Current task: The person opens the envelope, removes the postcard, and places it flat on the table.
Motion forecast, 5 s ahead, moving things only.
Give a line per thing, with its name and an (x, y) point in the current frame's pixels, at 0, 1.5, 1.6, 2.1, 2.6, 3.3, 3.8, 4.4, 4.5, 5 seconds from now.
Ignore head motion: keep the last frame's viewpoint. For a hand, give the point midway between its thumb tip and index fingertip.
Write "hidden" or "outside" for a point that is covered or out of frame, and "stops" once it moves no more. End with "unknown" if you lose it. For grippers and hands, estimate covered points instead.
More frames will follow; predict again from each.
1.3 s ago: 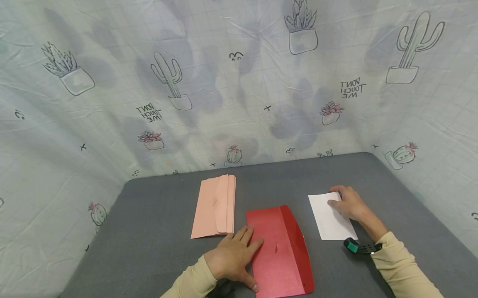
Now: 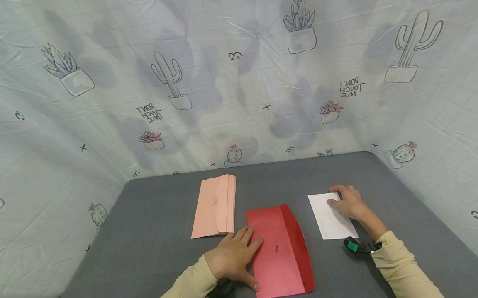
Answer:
right hand: (330, 197) (330, 198) (330, 197) (330, 196) (328, 192) (303, 201) (292, 211) (285, 220) (285, 222) (286, 227)

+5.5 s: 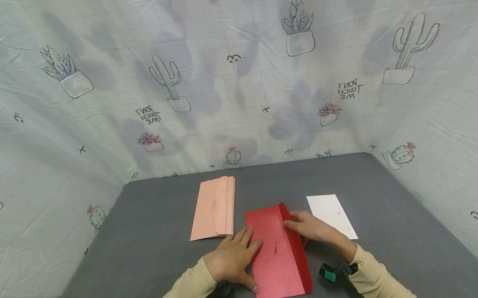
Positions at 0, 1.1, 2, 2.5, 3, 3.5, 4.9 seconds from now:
red envelope: (277, 250) (278, 246) (270, 221) (261, 222) (256, 217) (240, 218) (143, 221)
left hand: (259, 268) (262, 255) (246, 208) (237, 201) (232, 197) (216, 202) (111, 220)
right hand: (282, 226) (281, 222) (283, 208) (282, 222) (282, 222) (280, 223) (280, 225)

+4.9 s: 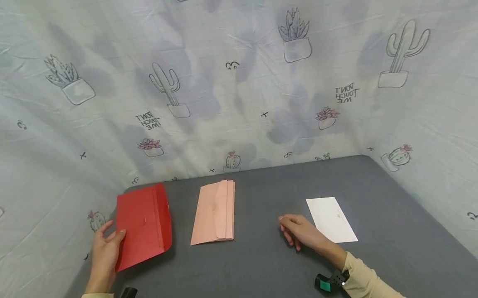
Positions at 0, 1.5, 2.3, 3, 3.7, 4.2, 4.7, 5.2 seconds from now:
red envelope: (143, 225) (153, 233) stops
left hand: (112, 224) (124, 231) (129, 232) (130, 226) (184, 193) (206, 207) (206, 210) (193, 204)

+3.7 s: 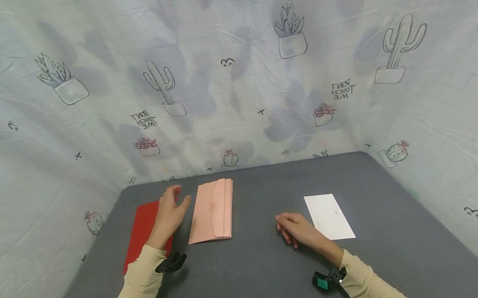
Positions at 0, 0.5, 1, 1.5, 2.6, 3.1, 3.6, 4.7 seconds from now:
pink envelope: (210, 210) (210, 210) (209, 211) (215, 213) (260, 256) (268, 271) stops
left hand: (180, 193) (203, 206) (204, 209) (190, 203) (242, 246) (251, 258) (258, 284) (256, 283)
right hand: (275, 226) (275, 226) (275, 226) (275, 226) (277, 224) (275, 253) (264, 264) (276, 250)

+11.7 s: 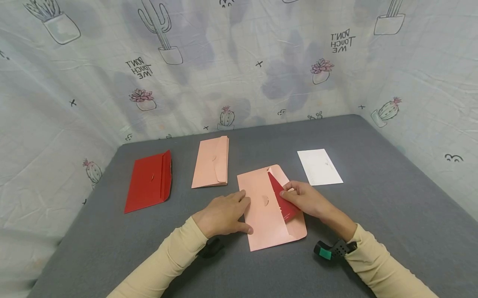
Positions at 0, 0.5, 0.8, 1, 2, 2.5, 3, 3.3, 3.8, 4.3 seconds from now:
red postcard with gold lettering: (285, 201) (285, 201) (285, 199) (284, 198) (284, 196) (285, 195) stops

